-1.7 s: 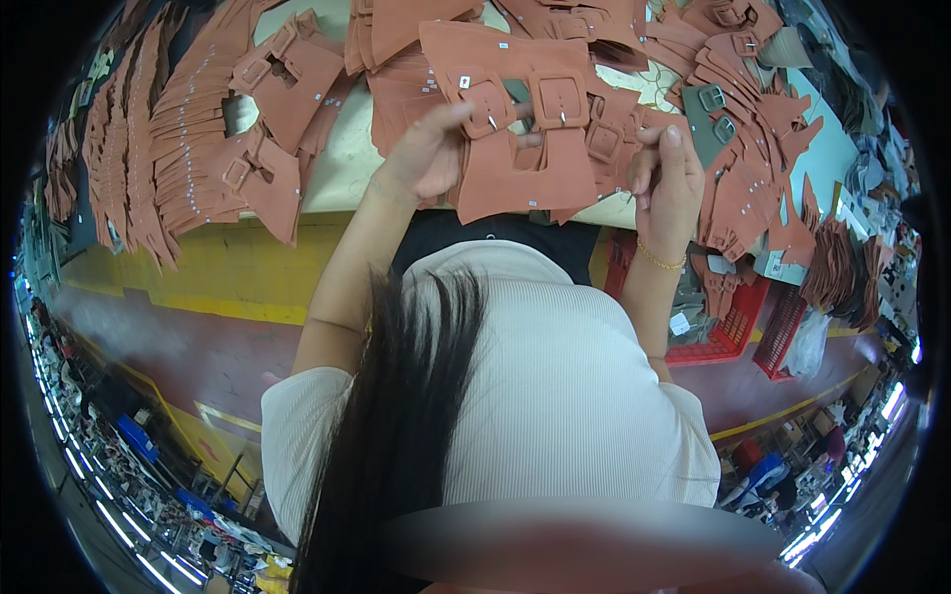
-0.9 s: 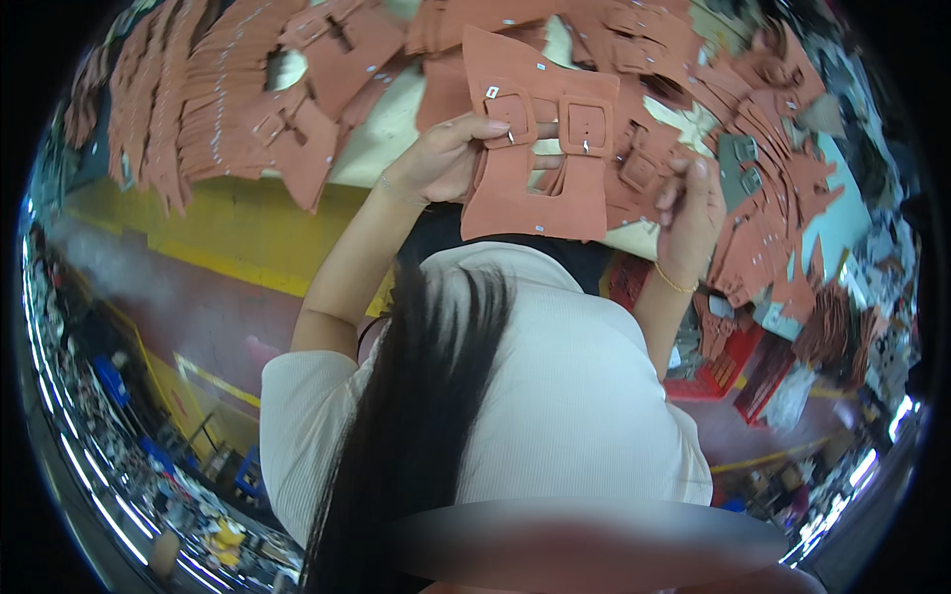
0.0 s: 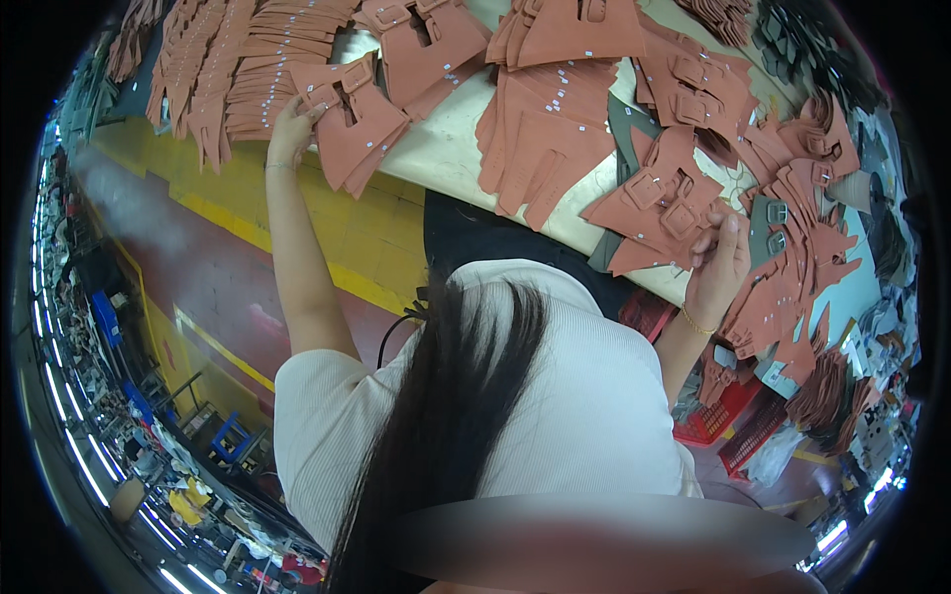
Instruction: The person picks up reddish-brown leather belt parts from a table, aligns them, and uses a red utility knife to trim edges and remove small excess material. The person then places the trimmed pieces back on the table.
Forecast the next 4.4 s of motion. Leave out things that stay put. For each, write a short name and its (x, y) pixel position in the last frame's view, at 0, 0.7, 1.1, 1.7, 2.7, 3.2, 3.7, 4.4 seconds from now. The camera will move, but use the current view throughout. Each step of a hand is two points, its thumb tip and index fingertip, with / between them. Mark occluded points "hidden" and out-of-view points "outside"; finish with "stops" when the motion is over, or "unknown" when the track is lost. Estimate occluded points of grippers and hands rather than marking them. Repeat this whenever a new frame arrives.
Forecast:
reddish-brown leather piece with two buckles: (351, 114) (348, 118) (396, 123) stops
reddish-brown leather piece with two buckles: (661, 202) (661, 202) (691, 198) (698, 215) (797, 305) (796, 299) (800, 284) (730, 218)
reddish-brown leather piece with two buckles: hidden hidden hidden (643, 159) (646, 201) (651, 193) (643, 172) (641, 154)
left hand: (324, 105)/(317, 95) (335, 116)/(292, 100) (343, 74)/(287, 51) (638, 163)/(634, 156) (635, 178)/(650, 176) (633, 157)/(662, 167) (637, 144)/(675, 163) (645, 154)/(679, 160)
right hand: (734, 218)/(712, 214) (688, 208)/(711, 201) (674, 210)/(714, 195) (675, 222)/(716, 213) (761, 303)/(792, 280) (759, 302)/(789, 276) (743, 285)/(776, 247) (697, 248)/(746, 205)

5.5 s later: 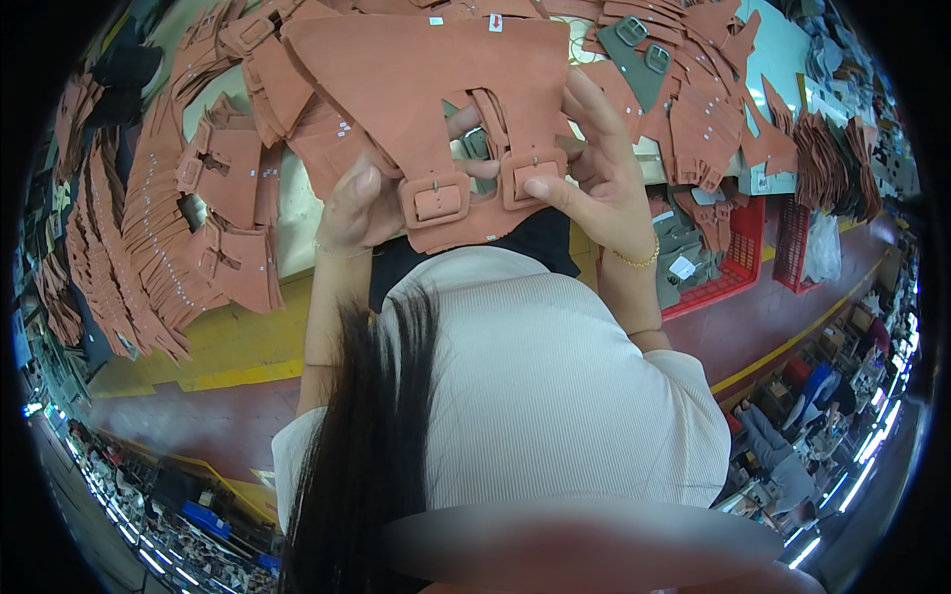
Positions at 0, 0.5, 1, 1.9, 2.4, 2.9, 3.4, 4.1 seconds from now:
reddish-brown leather piece with two buckles: (461, 122) (460, 131) (462, 132) (525, 72) (466, 127) (457, 125) (469, 117) (435, 126)
reddish-brown leather piece with two buckles: hidden hidden hidden (458, 33) (402, 96) hidden hidden hidden
red-handled snips: hidden hidden hidden hidden hidden (686, 46) (685, 56) (724, 85)
left hand: (371, 171)/(445, 94) (423, 235)/(447, 110) (440, 200)/(442, 95) (470, 186)/(496, 153) (418, 151)/(444, 123) (475, 185)/(468, 121) (481, 190)/(465, 121) (474, 189)/(452, 126)
right hand: (526, 194)/(560, 74) (532, 224)/(580, 85) (544, 169)/(588, 59) (529, 133)/(541, 64) (675, 57)/(681, 50) (678, 48)/(688, 45) (678, 59)/(697, 63) (722, 78)/(720, 51)

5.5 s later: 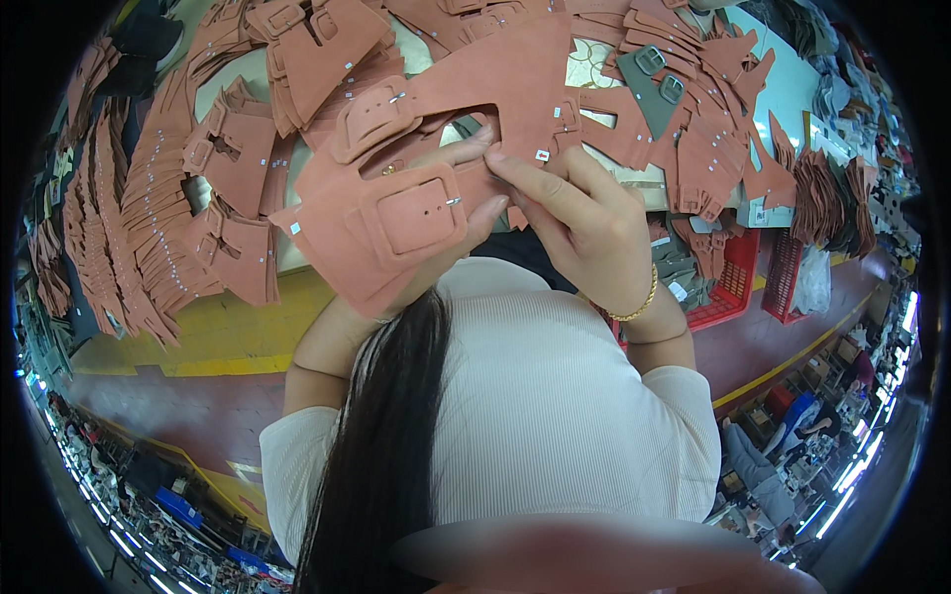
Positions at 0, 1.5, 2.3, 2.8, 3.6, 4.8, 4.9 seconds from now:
reddish-brown leather piece with two buckles: (438, 153) (449, 146) (444, 142) (444, 143) (440, 138) stops
red-handled snips: hidden (554, 186) (554, 179) (547, 187) (555, 180) (538, 177) (539, 176)
left hand: (499, 207)/(489, 140) (488, 202)/(480, 150) (485, 194)/(476, 144) (490, 194)/(484, 145) (480, 187)/(467, 141) (482, 191)/(475, 149) (485, 188)/(474, 147)

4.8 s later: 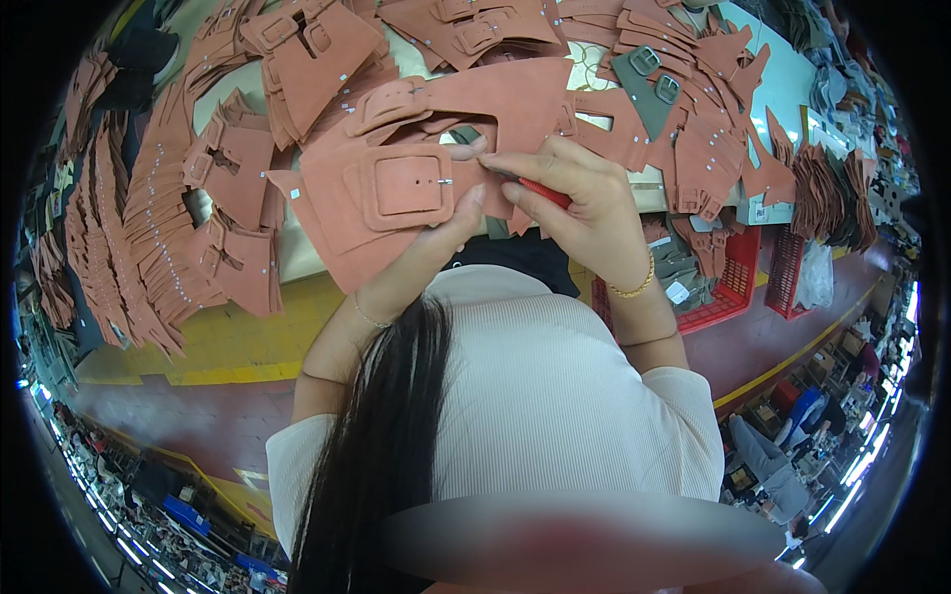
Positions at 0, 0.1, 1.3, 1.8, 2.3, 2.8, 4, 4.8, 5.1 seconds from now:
red-handled snips: (532, 186) (533, 185) (541, 185) (536, 178) (541, 178) (536, 182) (556, 178) (559, 180) (564, 193)
left hand: (477, 201)/(469, 159) (480, 198)/(468, 157) (474, 202)/(461, 158) (472, 191)/(464, 145) (463, 184)/(451, 142) (466, 187)/(450, 146) (456, 178)/(443, 141) (463, 201)/(450, 142) (464, 205)/(449, 141)
right hand: (519, 191)/(494, 158) (518, 191)/(496, 158) (527, 200)/(495, 170) (519, 193)/(491, 158) (524, 194)/(494, 152) (518, 200)/(488, 156) (536, 197)/(506, 159) (541, 211)/(501, 170) (550, 219)/(506, 180)

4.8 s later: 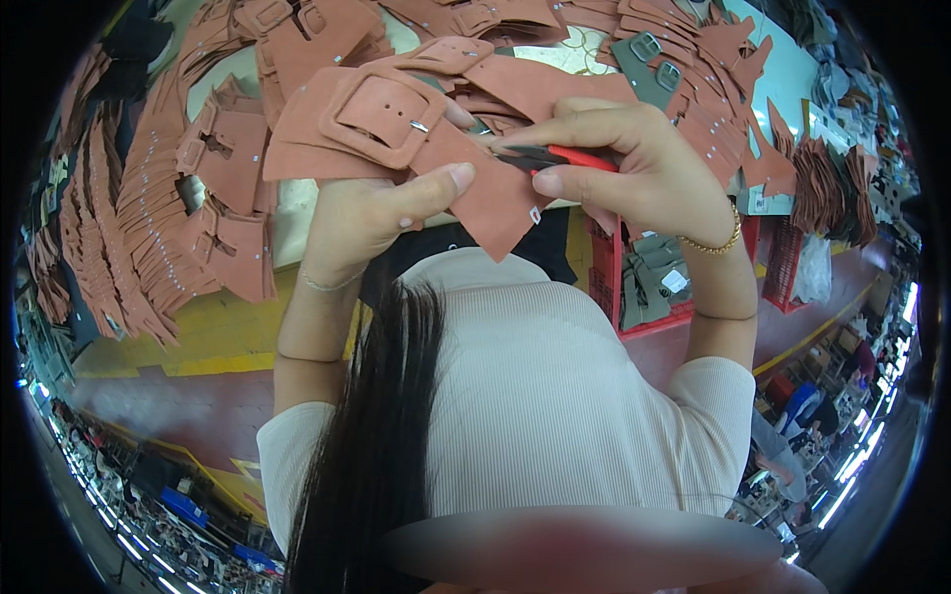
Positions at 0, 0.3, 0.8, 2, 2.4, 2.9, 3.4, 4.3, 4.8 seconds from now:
red-handled snips: (559, 157) (563, 171) (570, 179) (562, 161) (549, 151) (536, 145) (641, 146) (583, 173) (572, 168)
left hand: (459, 178)/(446, 119) (460, 182)/(444, 118) (467, 191)/(454, 124) (480, 158)/(462, 108) (458, 159)/(435, 111) (458, 160)/(439, 110) (459, 154)/(444, 105) (484, 182)/(447, 109) (483, 191)/(458, 121)
right hand: (540, 188)/(499, 147) (549, 197)/(504, 157) (559, 206)/(512, 165) (549, 173)/(515, 137) (526, 175)/(496, 131) (521, 166)/(488, 126) (632, 168)/(588, 107) (566, 195)/(523, 143) (546, 195)/(512, 147)

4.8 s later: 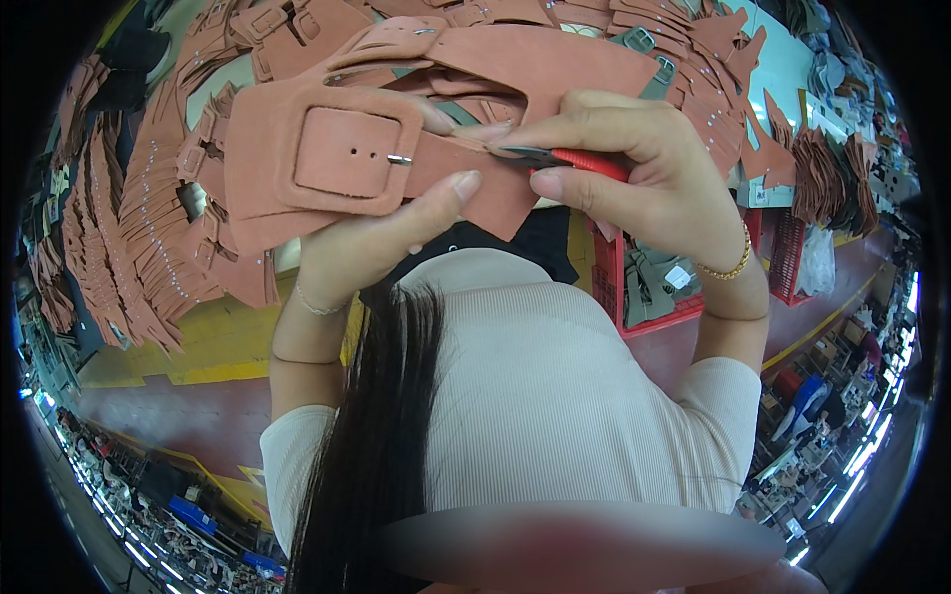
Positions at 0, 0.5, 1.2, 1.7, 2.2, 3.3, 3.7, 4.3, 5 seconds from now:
reddish-brown leather piece with two buckles: (419, 134) (417, 132) (421, 130) (427, 127) (425, 122) (433, 121) (436, 124) (419, 115) (417, 98)
red-handled snips: (565, 159) (565, 169) (563, 160) (564, 162) (556, 153) (551, 147) (551, 144) (538, 147) (523, 119)
left hand: (476, 184)/(449, 116) (470, 184)/(436, 113) (468, 183)/(441, 124) (477, 181)/(447, 112) (474, 175)/(444, 111) (481, 172)/(447, 110) (482, 170)/(449, 115) (465, 159)/(435, 108) (459, 133)/(433, 95)
right hand: (540, 187)/(504, 140) (552, 195)/(505, 153) (549, 190)/(503, 145) (552, 193)/(506, 143) (538, 183)/(500, 142) (533, 177)/(499, 136) (530, 169)/(500, 129) (522, 172)/(486, 131) (509, 146)/(479, 111)

